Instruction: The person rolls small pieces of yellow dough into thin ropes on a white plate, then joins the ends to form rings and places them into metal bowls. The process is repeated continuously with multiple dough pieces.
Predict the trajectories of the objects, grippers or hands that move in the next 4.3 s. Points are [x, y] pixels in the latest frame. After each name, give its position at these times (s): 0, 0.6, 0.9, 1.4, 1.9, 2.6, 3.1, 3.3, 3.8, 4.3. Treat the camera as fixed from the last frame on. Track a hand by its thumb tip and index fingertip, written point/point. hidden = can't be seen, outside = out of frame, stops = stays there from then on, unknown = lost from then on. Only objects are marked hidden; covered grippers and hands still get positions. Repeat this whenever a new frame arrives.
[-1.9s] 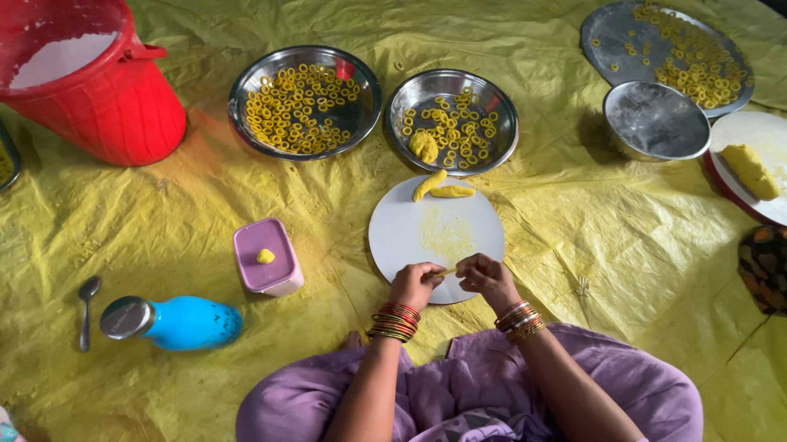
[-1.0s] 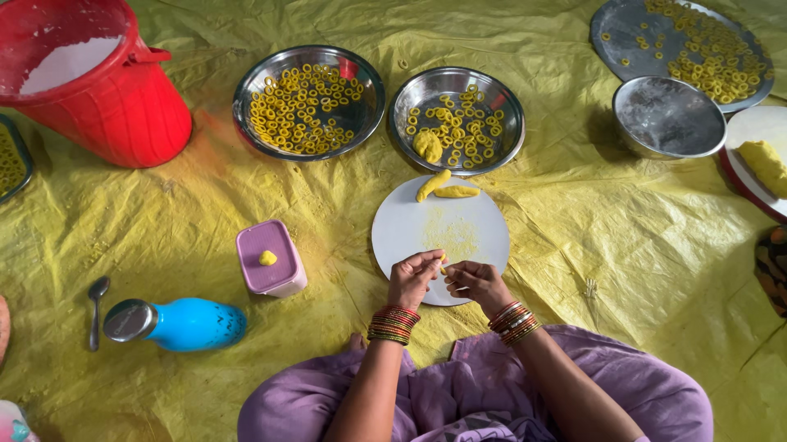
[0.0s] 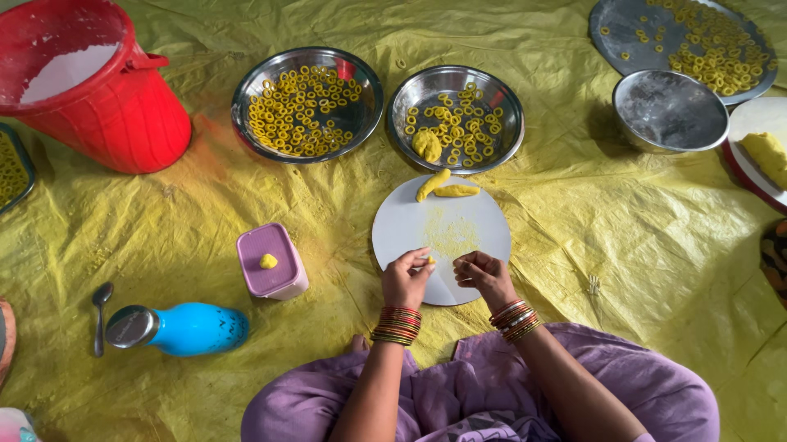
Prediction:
thin yellow dough strand (ring): [430, 260] [437, 264] [439, 265] [442, 267] [444, 268] [441, 269] [443, 273] [441, 276] [446, 271] hidden
right hand: [462, 260]/[456, 263] [454, 269]/[455, 263] [454, 270]/[454, 262] [455, 271]/[453, 262] [454, 272]/[453, 263] [459, 266]/[449, 252] [456, 269]/[444, 268] [451, 276]/[443, 270] [458, 271]/[453, 269] [463, 146]/[468, 131]

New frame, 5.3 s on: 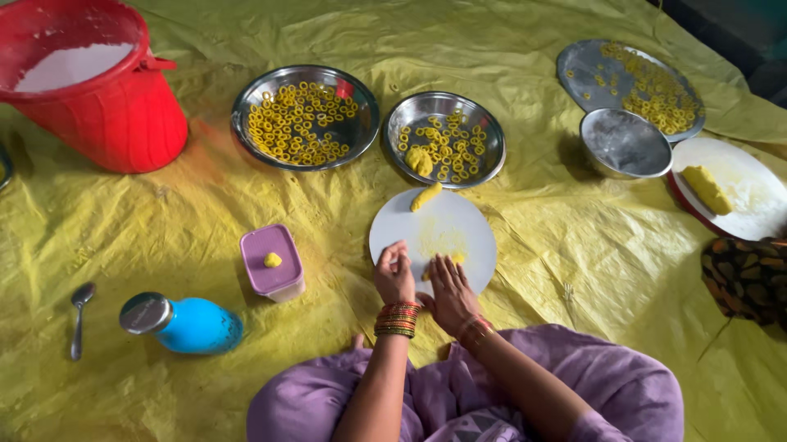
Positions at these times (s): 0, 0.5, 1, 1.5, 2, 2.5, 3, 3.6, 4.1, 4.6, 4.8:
yellow dough rope: [444, 265] [451, 262] [452, 272] [446, 274] [441, 277] [436, 280] hidden hidden [426, 268] [435, 264] [429, 264]
left hand: [401, 252]/[403, 243] [357, 256]/[353, 239] [400, 275]/[389, 246] [396, 280]/[385, 246] [392, 274]/[382, 247] [384, 276]/[379, 251] [386, 275]/[378, 256] [385, 274]/[379, 263] [412, 271]/[424, 248] [419, 265]/[428, 256] [417, 263]/[421, 255]
right hand: [421, 294]/[433, 259] [436, 279]/[440, 254] [443, 282]/[456, 260] [432, 205]/[469, 188] [431, 231]/[470, 208] [397, 308]/[429, 270] [421, 240]/[461, 213] [432, 229]/[473, 210] [436, 282]/[439, 265] [436, 270]/[436, 260] [431, 272]/[434, 261]

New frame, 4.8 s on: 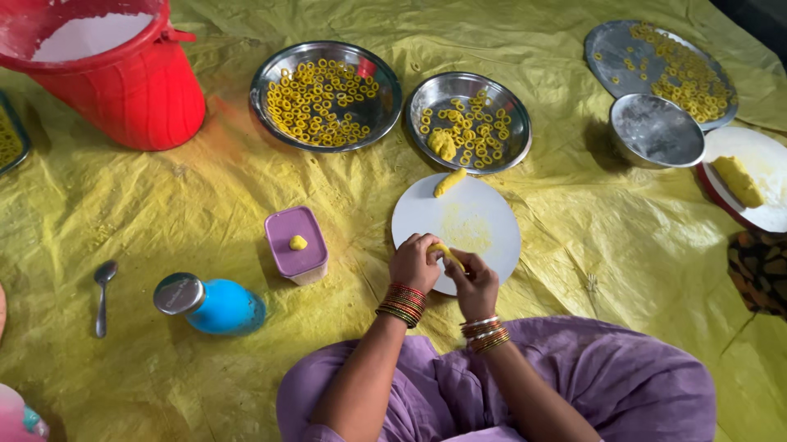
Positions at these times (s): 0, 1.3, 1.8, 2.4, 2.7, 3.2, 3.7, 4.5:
yellow dough rope: [445, 254] [457, 275] hidden hidden hidden hidden [449, 280] hidden
left hand: [434, 253]/[438, 245] [429, 241]/[424, 229] [409, 264]/[407, 256] [406, 265]/[407, 262] [403, 262]/[409, 253] [401, 260]/[405, 253] [401, 255]/[404, 251] [401, 260]/[401, 238]
right hand: [448, 262]/[451, 251] [480, 195]/[481, 170] [437, 264]/[473, 234] [435, 230]/[473, 208] [449, 219]/[488, 198] [426, 265]/[455, 231] [412, 287]/[432, 248] [433, 239]/[466, 214]

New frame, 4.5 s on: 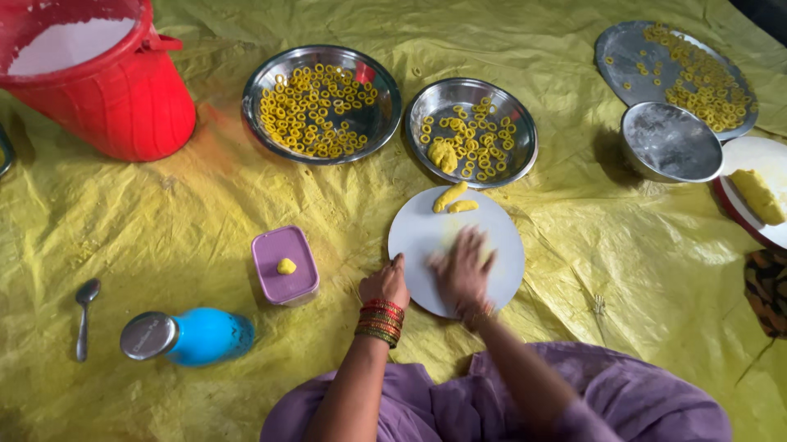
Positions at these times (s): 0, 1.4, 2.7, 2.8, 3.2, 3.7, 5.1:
yellow dough rope: hidden [458, 260] [444, 296] [443, 299] [447, 284] [453, 267] [437, 280]
left hand: [397, 280]/[398, 255] [397, 279]/[400, 256] [392, 250]/[389, 226] [394, 251]/[390, 227] [395, 251]/[390, 229] [396, 252]/[392, 230] [405, 258]/[398, 236]
right hand: [431, 257]/[467, 231] [436, 249]/[478, 227] [403, 279]/[446, 245] [396, 305]/[426, 268] [446, 230]/[490, 207] [427, 269]/[469, 241] [453, 288]/[450, 274]

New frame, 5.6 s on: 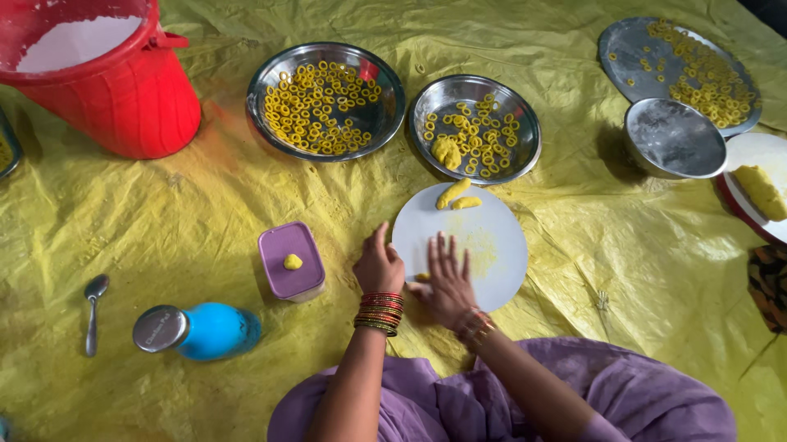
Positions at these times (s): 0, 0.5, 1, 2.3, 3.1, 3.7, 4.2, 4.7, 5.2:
yellow dough rope: [438, 277] [445, 274] [454, 261] [463, 254] [465, 266] [479, 245] [477, 248] [478, 277] [478, 251]
left hand: [391, 246]/[382, 221] [391, 243]/[369, 219] stops
right hand: [414, 291]/[433, 244] [394, 248]/[429, 211] [405, 221]/[436, 187] [453, 214]/[496, 190] [443, 261]/[483, 232] [492, 219]/[510, 205] [478, 255]/[478, 249] [470, 293]/[484, 239] [420, 235]/[456, 195]

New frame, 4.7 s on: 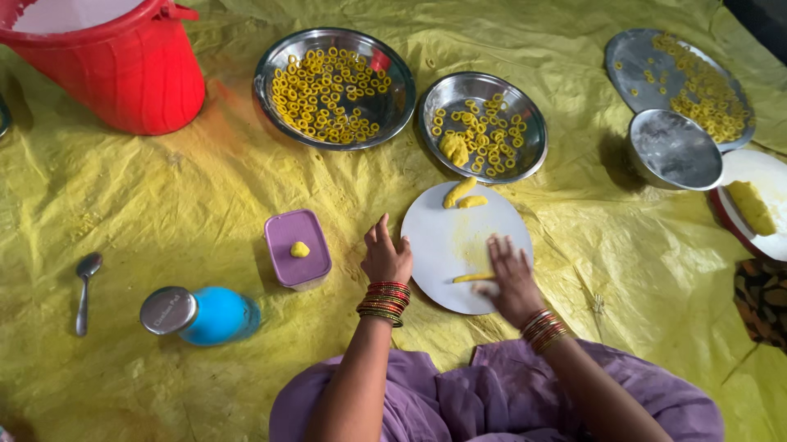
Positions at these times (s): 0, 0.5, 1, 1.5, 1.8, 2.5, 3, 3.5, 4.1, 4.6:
yellow dough rope: [481, 276] [483, 251] [487, 251] [482, 284] [487, 261] [479, 269] [475, 261] [480, 283] [477, 295] [477, 286]
right hand: [472, 291]/[489, 239] [427, 231]/[464, 194] [436, 221]/[478, 190] [438, 299]/[469, 257] [439, 238]/[482, 211] [428, 269]/[459, 232] [417, 256]/[445, 218] [431, 306]/[456, 259] [429, 325]/[463, 281] [438, 299]/[471, 263]

